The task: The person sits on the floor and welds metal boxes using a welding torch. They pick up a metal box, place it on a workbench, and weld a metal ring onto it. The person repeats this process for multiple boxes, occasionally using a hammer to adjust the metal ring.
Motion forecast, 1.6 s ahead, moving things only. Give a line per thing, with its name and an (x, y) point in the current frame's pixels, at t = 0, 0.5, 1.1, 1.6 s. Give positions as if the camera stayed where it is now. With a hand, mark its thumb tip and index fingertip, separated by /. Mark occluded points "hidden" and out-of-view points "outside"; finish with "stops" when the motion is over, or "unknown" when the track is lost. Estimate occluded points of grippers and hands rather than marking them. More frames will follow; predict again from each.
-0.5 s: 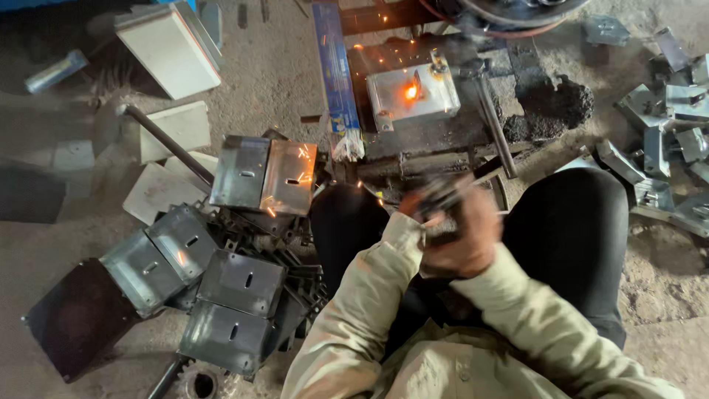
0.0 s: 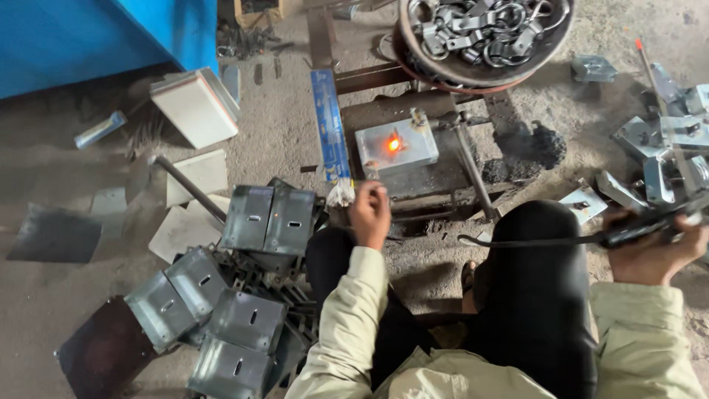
shiny metal box with glowing weld spot: (395, 147) (395, 147) (404, 146) (705, 86)
black welding torch with electrode and cable: (651, 225) (601, 261) (590, 252) (607, 247)
left hand: (383, 187)/(381, 185) (367, 193)/(348, 137) (387, 184)/(353, 151) (540, 202)/(531, 157)
right hand: (689, 220)/(653, 213) (625, 254)/(600, 262) (606, 245)/(625, 238) (597, 252)/(629, 245)

